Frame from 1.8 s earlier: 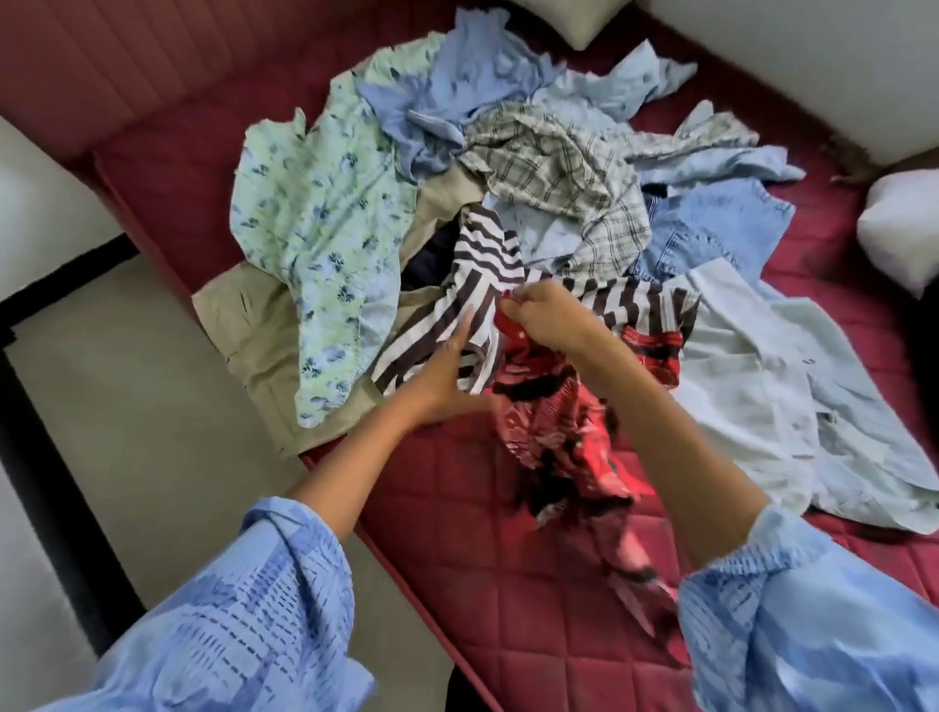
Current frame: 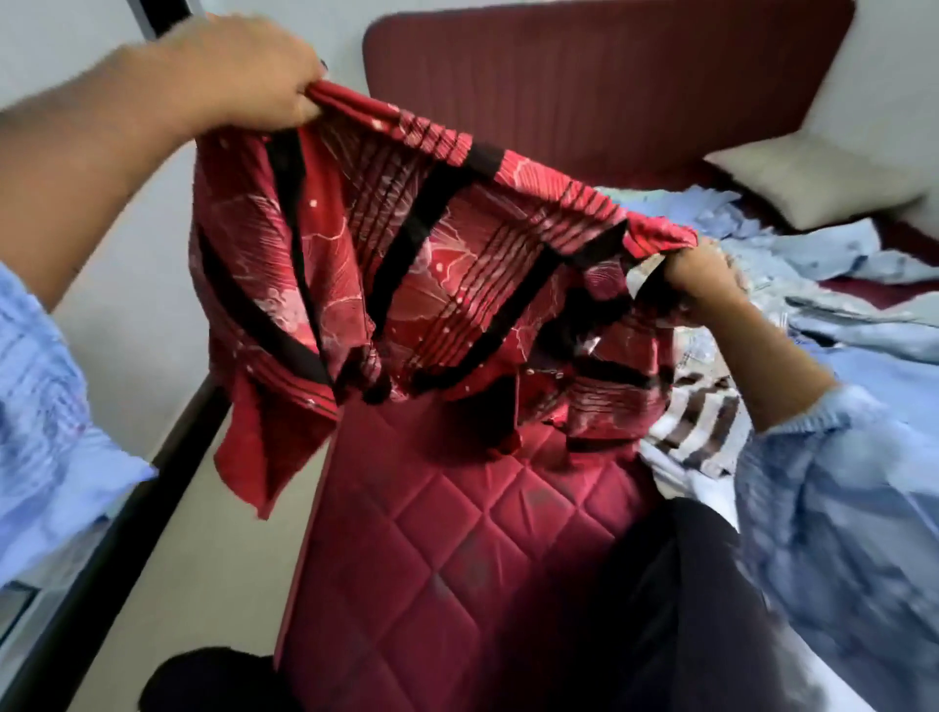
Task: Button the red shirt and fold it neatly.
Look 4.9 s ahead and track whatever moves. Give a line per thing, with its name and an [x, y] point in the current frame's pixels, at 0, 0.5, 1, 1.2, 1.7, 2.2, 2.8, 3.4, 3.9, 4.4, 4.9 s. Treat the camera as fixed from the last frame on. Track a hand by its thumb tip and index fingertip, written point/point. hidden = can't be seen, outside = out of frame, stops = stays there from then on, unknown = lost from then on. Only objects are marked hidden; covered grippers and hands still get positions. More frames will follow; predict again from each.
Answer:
red patterned polo shirt: hidden [531, 309] [468, 490] [506, 564] [516, 579] [496, 631] [511, 617] [504, 606] stops

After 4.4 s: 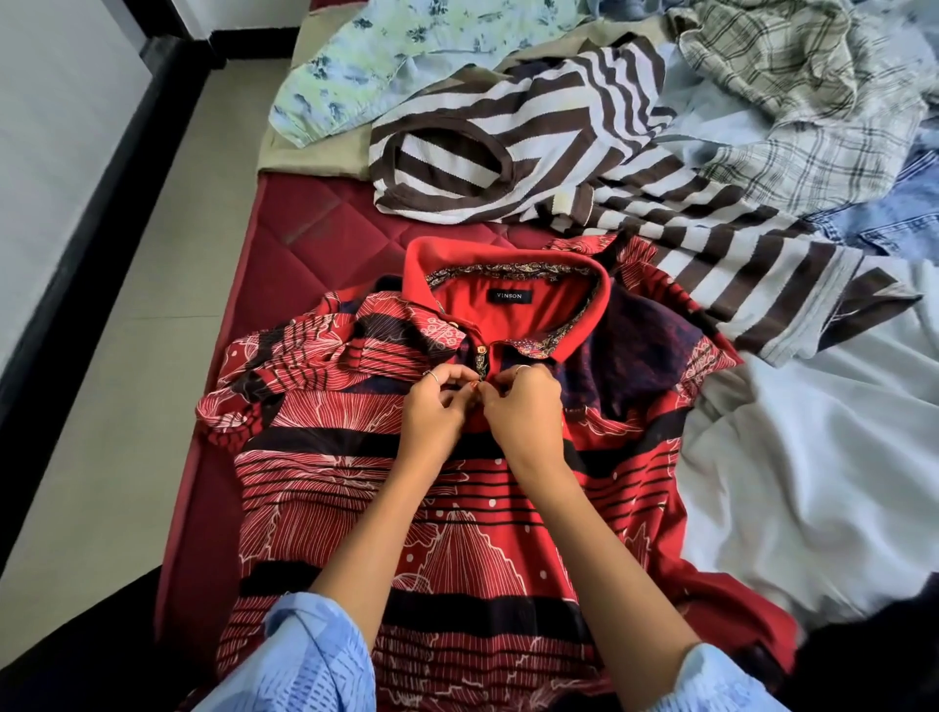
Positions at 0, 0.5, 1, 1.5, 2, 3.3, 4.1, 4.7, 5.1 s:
left hand: [469, 389]/[479, 381] [470, 396]/[479, 386] [475, 386]/[483, 379] [491, 384]/[501, 376] [492, 385]/[495, 374] [492, 376]/[491, 368] [492, 350]/[495, 348] [480, 339]/[489, 335] [484, 341]/[491, 335]
right hand: [482, 385]/[489, 391] [497, 396]/[500, 397] [499, 388]/[503, 388] [506, 388]/[503, 391] [517, 394]/[505, 387] [511, 377]/[507, 388] [522, 363]/[517, 382] [495, 334]/[500, 345] [500, 342]/[499, 341]

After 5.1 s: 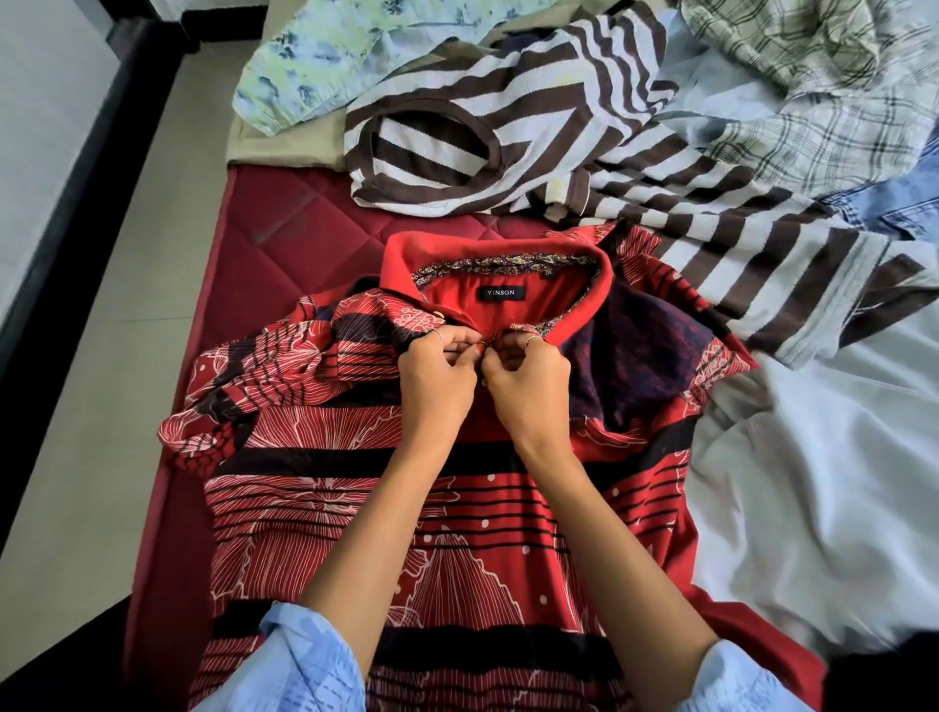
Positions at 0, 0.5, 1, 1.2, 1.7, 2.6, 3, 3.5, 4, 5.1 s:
red patterned polo shirt: [472, 531] [469, 532] [472, 531] [472, 531] [479, 532] [468, 520] [471, 506] stops
left hand: [473, 346]/[481, 340] [475, 352]/[485, 346] [484, 349]/[491, 349] [485, 350]/[489, 350] [466, 346]/[472, 344] [452, 324]/[449, 318] [474, 307]/[471, 304] [468, 304]/[473, 302] [471, 308]/[479, 304] [480, 301]/[481, 303]
right hand: [491, 347]/[490, 346] [498, 354]/[488, 355] [489, 354]/[489, 360] [488, 358]/[489, 364] [487, 357]/[492, 370] [507, 341]/[503, 351] [510, 322]/[507, 329] [495, 306]/[500, 316] [487, 304]/[486, 305] [483, 315]/[481, 317]

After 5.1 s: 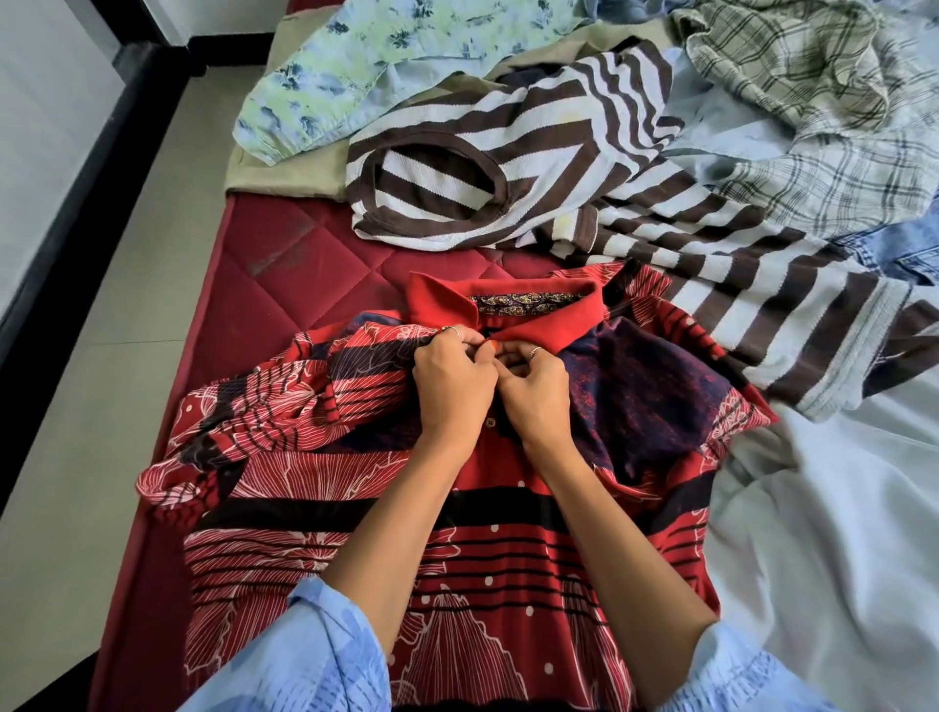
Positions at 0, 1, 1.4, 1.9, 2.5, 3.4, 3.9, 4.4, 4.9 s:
red patterned polo shirt: [469, 558] [471, 543] [468, 548] [470, 546] [462, 592] [448, 682] [402, 655] [438, 594] [449, 501]
left hand: [485, 342]/[485, 344] [473, 345]/[483, 341] [476, 341]/[476, 325] [463, 356]/[452, 353] [413, 448]/[434, 438] outside outside outside [153, 521]/[135, 516]
right hand: [487, 355]/[486, 357] [498, 348]/[491, 346] [487, 348]/[483, 353] [490, 355]/[477, 362] [568, 450]/[569, 459] outside outside outside [652, 596]/[654, 506]

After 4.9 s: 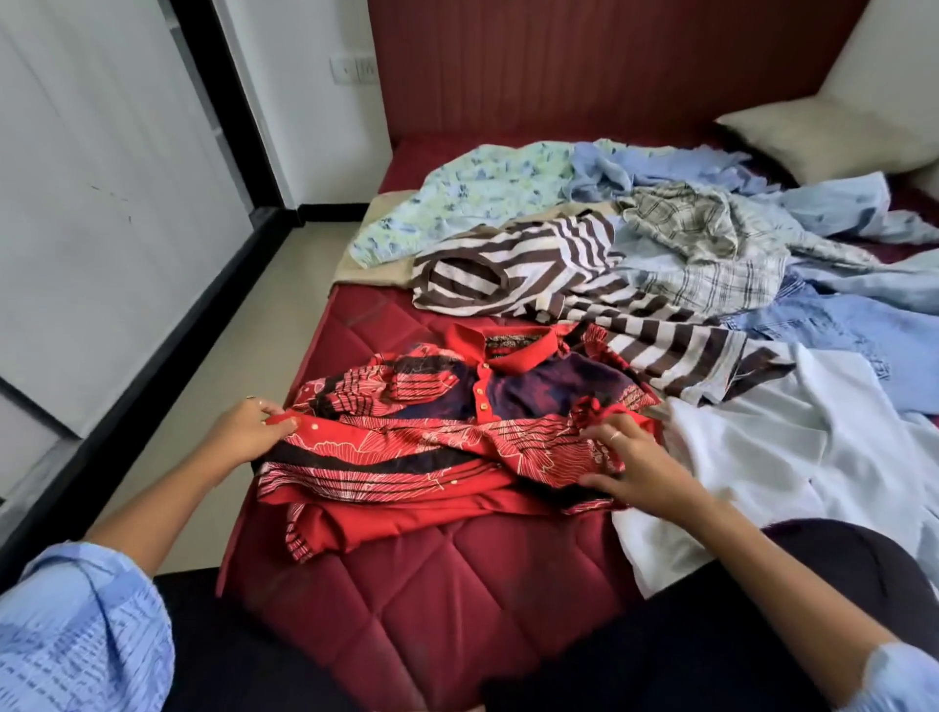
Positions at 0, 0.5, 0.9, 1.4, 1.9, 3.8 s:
red patterned polo shirt: [462, 437] [458, 442] [458, 438] [464, 444] [468, 442] outside
left hand: [296, 427]/[284, 427] [268, 436]/[276, 407] [295, 404]/[307, 425] [283, 476]/[288, 444] [246, 444]/[268, 425] unknown
right hand: [582, 487]/[586, 443] [603, 439]/[597, 440] [618, 386]/[619, 397] [658, 449]/[614, 406] [673, 445]/[646, 427] unknown

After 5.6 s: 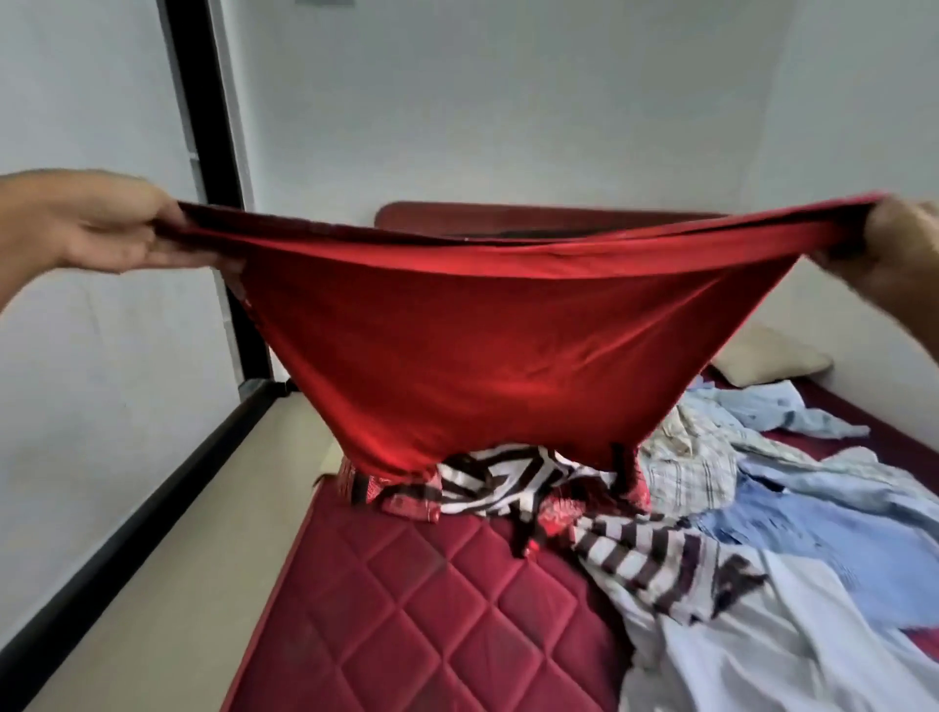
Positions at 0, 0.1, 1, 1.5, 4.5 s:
red patterned polo shirt: [506, 345] [510, 405] [500, 581] [495, 567] [516, 211]
right hand: [856, 226]/[834, 204] [854, 319]/[832, 300] [558, 562]/[535, 574] [486, 671]/[511, 627] [802, 87]/[817, 83]

